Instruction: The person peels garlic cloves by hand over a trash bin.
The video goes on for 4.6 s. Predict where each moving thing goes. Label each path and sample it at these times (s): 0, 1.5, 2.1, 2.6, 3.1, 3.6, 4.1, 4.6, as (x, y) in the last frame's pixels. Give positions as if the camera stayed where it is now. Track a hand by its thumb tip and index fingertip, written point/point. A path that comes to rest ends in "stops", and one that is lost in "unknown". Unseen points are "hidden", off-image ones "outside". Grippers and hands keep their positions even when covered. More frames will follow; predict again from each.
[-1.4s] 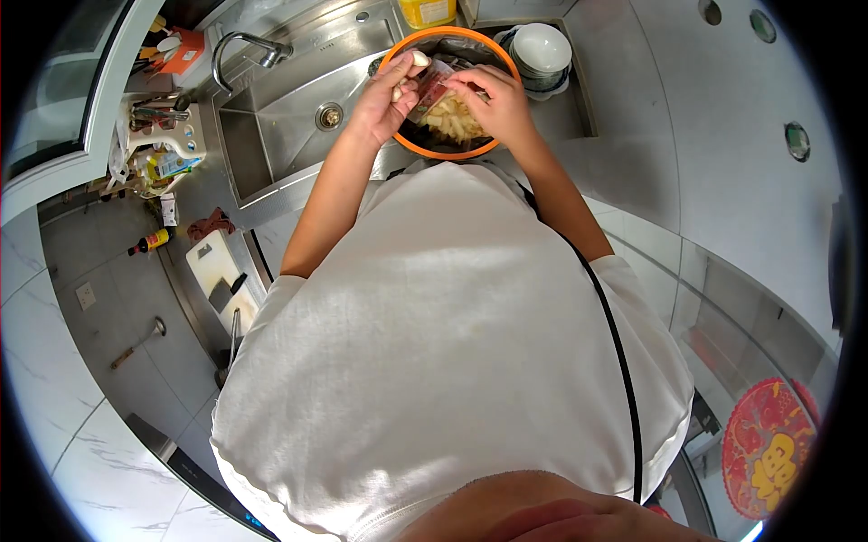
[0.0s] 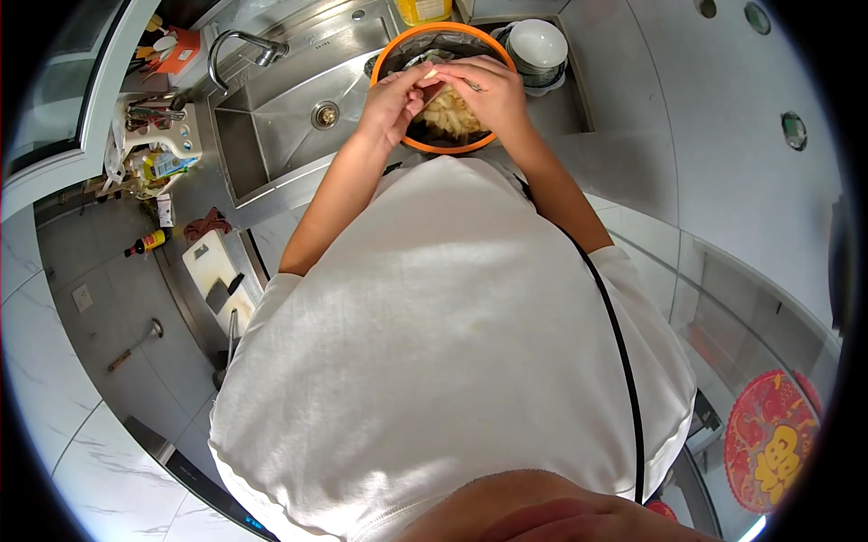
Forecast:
plump pale garlic clove: (430, 73) (435, 78) (451, 72) (438, 71) (430, 79) (421, 82) (401, 72) (453, 50)
left hand: (426, 65)/(425, 75) (438, 87)/(429, 79) (450, 80)/(443, 67) (436, 79)/(433, 69) (428, 83)/(428, 70) (422, 86)/(419, 72) (390, 77)/(400, 73) (426, 80)/(424, 84)
right hand: (446, 75)/(445, 64) (447, 80)/(447, 69) (463, 74)/(463, 66) (451, 76)/(452, 65) (452, 69)/(449, 61) (456, 68)/(453, 59) (459, 72)/(450, 64) (464, 38)/(447, 40)

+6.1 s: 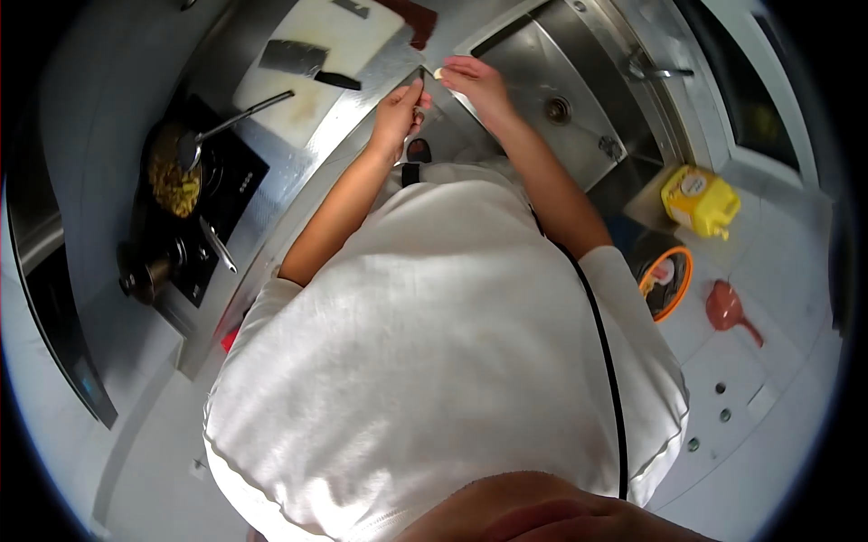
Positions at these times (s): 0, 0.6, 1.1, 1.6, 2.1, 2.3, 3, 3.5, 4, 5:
plump pale garlic clove: (438, 73) (373, 44) (335, 31) stops
large whitish garlic clove: hidden (354, 81) (560, 107) (681, 285) (684, 308) (679, 317) (668, 319) hidden hidden hidden
left hand: (424, 86)/(429, 98) (361, 84)/(348, 73) (560, 114)/(563, 90) (679, 290)/(682, 281) (683, 298)/(685, 293) (683, 290)/(687, 284) (679, 297)/(680, 290) (677, 292)/(678, 286) (677, 294)/(678, 286) (674, 300)/(676, 295)
right hand: (444, 71)/(443, 60) (370, 58)/(368, 51) (564, 114)/(565, 101) (679, 288)/(680, 280) (684, 313)/(684, 304) (685, 320)/(686, 314) (673, 306)/(677, 306) (671, 300)/(676, 302) (671, 299)/(675, 301) (669, 297)/(668, 294)

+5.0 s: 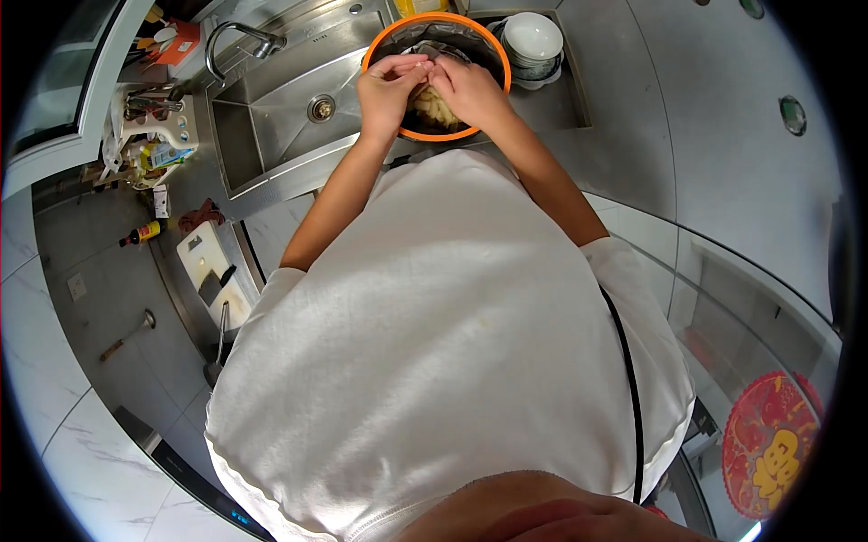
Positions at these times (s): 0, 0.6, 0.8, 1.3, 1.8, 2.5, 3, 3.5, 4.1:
left hand: (429, 66)/(427, 58) (433, 68)/(432, 61) (432, 68)/(432, 61) (433, 69)/(432, 61) (427, 62)/(425, 55) (414, 64)/(420, 53) (412, 67)/(423, 49) (406, 65)/(416, 52) (402, 59)/(421, 56)

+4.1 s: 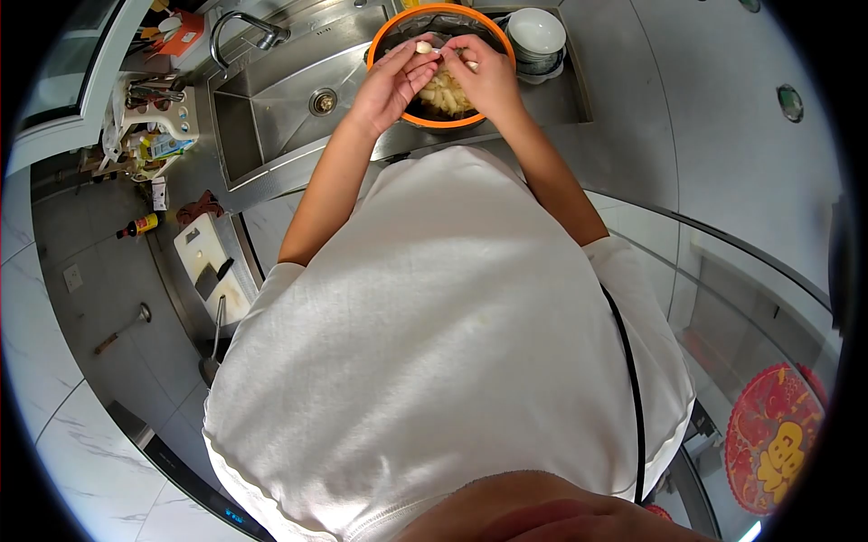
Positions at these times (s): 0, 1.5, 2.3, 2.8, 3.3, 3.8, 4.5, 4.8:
small slender garlic clove: (423, 47) (429, 52) (432, 50) (422, 47) (412, 44) (426, 60) (432, 62) (435, 61)
left hand: (409, 45)/(428, 43) (430, 58)/(432, 47) (436, 55)/(435, 47) (427, 51)/(422, 40) (417, 53)/(414, 37) (432, 63)/(424, 40) (435, 69)/(432, 55) (439, 67)/(433, 54)

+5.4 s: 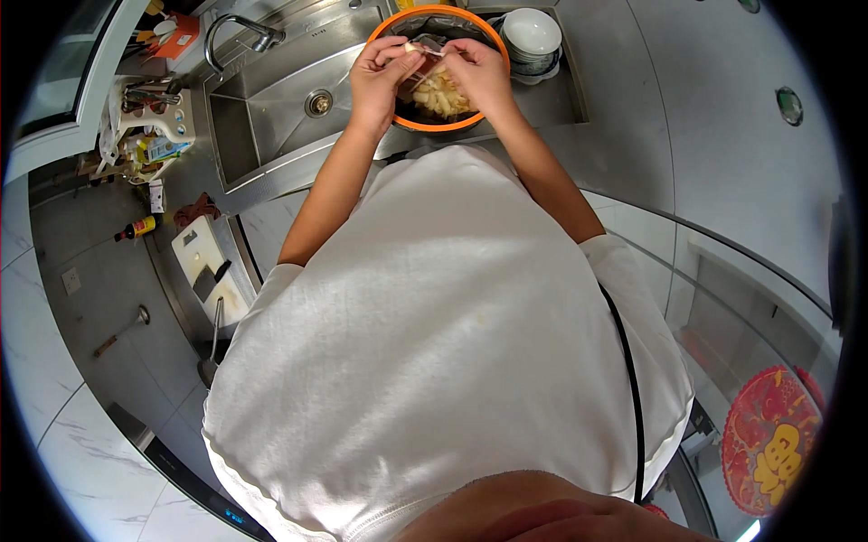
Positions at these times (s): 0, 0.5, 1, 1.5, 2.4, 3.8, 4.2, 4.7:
small slender garlic clove: (410, 47) (402, 43) (415, 52) (418, 58) (427, 63) (422, 42) (412, 42) (409, 38)
left hand: (417, 58)/(409, 43) (397, 50)/(398, 32) (417, 60)/(412, 45) (418, 62)/(415, 52) (426, 65)/(426, 56) (422, 45)/(421, 33) (416, 47)/(409, 39) (409, 44)/(406, 36)
right hand: (440, 55)/(441, 53) (452, 58)/(453, 47) (426, 57)/(428, 46) (429, 58)/(429, 50) (434, 60)/(433, 52) (430, 50)/(433, 43) (427, 50)/(428, 43) (422, 45)/(423, 41)

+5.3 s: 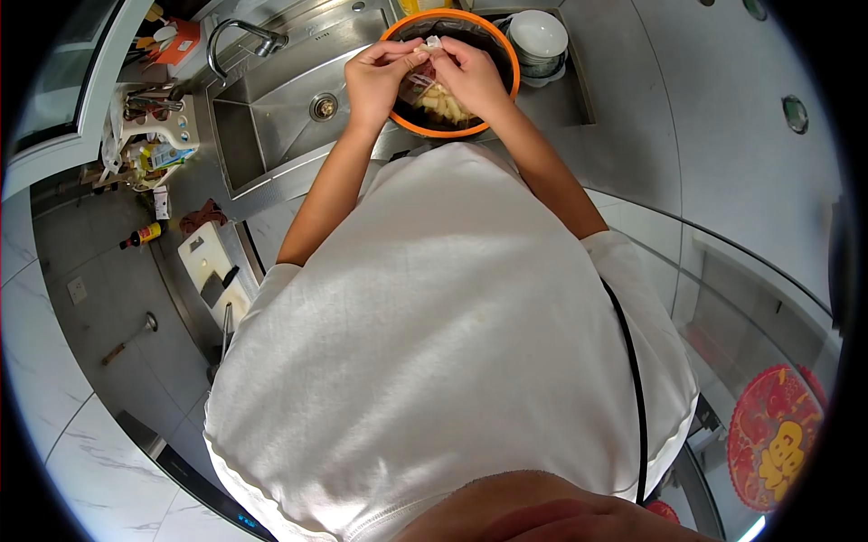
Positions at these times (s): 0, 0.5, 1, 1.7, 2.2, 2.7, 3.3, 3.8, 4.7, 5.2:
left hand: (421, 54)/(417, 43) (420, 55)/(428, 44) (424, 60)/(431, 45) (416, 47)/(413, 37) (428, 54)/(425, 49) (408, 43)/(411, 31) (398, 42)/(406, 35) (413, 48)/(424, 52) (417, 48)/(431, 58) (418, 47)/(425, 39)
right hand: (432, 54)/(433, 61) (434, 60)/(442, 54) (451, 51)/(456, 47) (436, 45)/(436, 33) (432, 51)/(438, 44) (439, 50)/(445, 46) (438, 51)/(439, 40) (434, 59)/(430, 48) (451, 45)/(440, 42) (436, 50)/(431, 36)

